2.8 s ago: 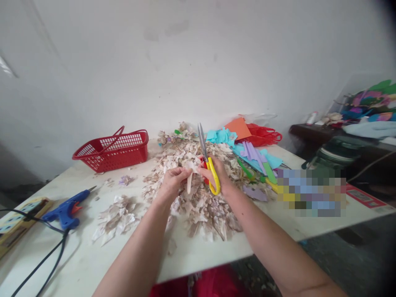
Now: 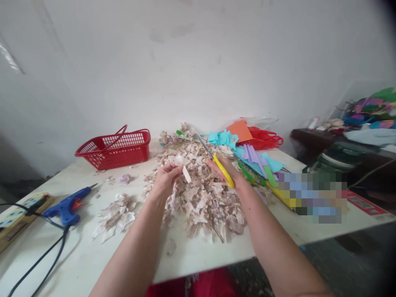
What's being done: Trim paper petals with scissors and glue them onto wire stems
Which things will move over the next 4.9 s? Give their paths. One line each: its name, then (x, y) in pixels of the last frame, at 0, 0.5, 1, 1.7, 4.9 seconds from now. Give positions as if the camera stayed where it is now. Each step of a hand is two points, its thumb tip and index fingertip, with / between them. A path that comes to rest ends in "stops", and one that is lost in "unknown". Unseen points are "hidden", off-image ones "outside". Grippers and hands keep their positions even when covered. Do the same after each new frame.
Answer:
beige paper petal piece: (183, 167) (172, 161) (175, 161) (177, 162) (177, 171)
left hand: (183, 168)/(179, 169) (172, 163)/(168, 164) (175, 164)/(170, 164) (176, 163)/(173, 164) (180, 169)/(175, 171)

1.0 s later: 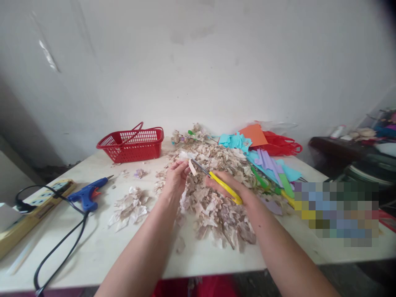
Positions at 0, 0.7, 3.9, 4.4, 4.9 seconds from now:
scissors with yellow and red handles: (212, 176) (209, 176) (215, 170) (223, 163) (225, 161)
beige paper petal piece: (189, 160) (191, 161) (190, 170) (206, 169) (211, 171)
left hand: (189, 163)/(184, 163) (190, 162)/(187, 163) (193, 169)/(188, 170) (201, 174)/(202, 174) (206, 174)/(206, 164)
right hand: (206, 184)/(214, 186) (202, 180)/(210, 185) (210, 175)/(213, 177) (213, 169)/(210, 167) (214, 173)/(215, 163)

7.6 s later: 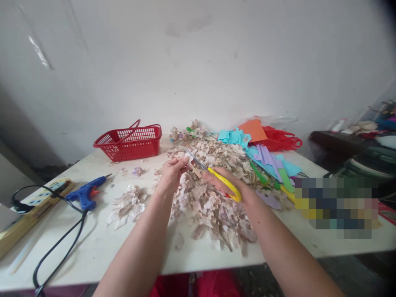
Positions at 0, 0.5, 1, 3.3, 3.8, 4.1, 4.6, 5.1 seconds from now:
scissors with yellow and red handles: hidden hidden (225, 155) hidden hidden (211, 175) (212, 173) (218, 162)
beige paper petal piece: (191, 160) (188, 161) (202, 170) (187, 166) (186, 165) (186, 165) (185, 164) (193, 169)
left hand: (188, 159)/(188, 161) (187, 159)/(186, 162) (203, 170)/(201, 160) (186, 167)/(184, 168) (186, 166)/(183, 167) (186, 166)/(183, 167) (185, 166)/(183, 168) (198, 164)/(197, 165)

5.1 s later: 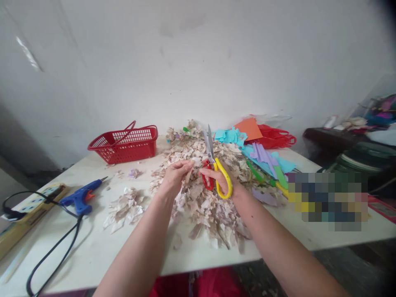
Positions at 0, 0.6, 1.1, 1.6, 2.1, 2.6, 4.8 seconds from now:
scissors with yellow and red handles: (214, 162) (215, 160) (207, 166) (207, 165) (207, 168) (209, 164) (206, 173)
beige paper petal piece: (189, 169) (203, 168) (198, 169) (197, 169) (197, 170) (198, 170) (180, 160)
left hand: (194, 164)/(194, 165) (199, 167)/(200, 168) (198, 168)/(194, 172) (196, 170)/(194, 170) (198, 172)/(194, 174) (196, 171)/(194, 173) (181, 158)/(178, 163)
right hand: (202, 171)/(202, 167) (204, 171)/(207, 164) (202, 175)/(202, 160) (202, 175)/(201, 159) (200, 177)/(198, 161) (202, 175)/(203, 160) (200, 178)/(209, 183)

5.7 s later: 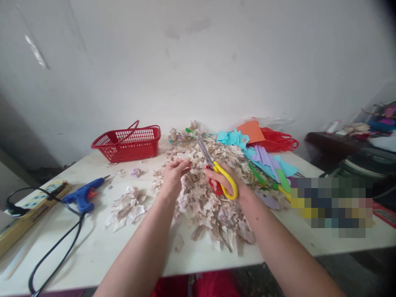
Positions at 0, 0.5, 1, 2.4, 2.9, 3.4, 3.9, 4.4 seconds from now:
scissors with yellow and red handles: (218, 164) (224, 159) (213, 168) (214, 166) (212, 168) (206, 179) (206, 184) (206, 184)
beige paper petal piece: (186, 162) (203, 167) (200, 171) (184, 160) (182, 160) (188, 167) (176, 165) (127, 199)
left hand: (189, 160)/(187, 165) (204, 170)/(202, 170) (197, 161)/(203, 171) (189, 163)/(183, 165) (183, 164)/(179, 164) (195, 167)/(189, 168) (184, 160)/(183, 165) (133, 191)/(129, 192)

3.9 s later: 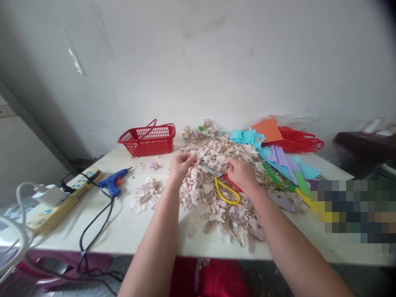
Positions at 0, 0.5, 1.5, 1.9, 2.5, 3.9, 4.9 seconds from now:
beige paper petal piece: (191, 160) (148, 187) hidden hidden hidden hidden hidden
small purple paper flower: (155, 166) (155, 166) (162, 156) (165, 151) (195, 162) (197, 169) (188, 162)
left hand: (198, 155)/(197, 160) (153, 181)/(149, 181) (158, 166)/(157, 161) (170, 152)/(168, 147) (194, 164)/(191, 151) (196, 174)/(198, 173) (190, 167)/(191, 168)
right hand: (232, 168)/(227, 165) (231, 167)/(227, 164) (231, 166)/(225, 164) (227, 167)/(222, 166) (203, 166)/(201, 156) (205, 170)/(201, 167) (210, 169)/(207, 166)

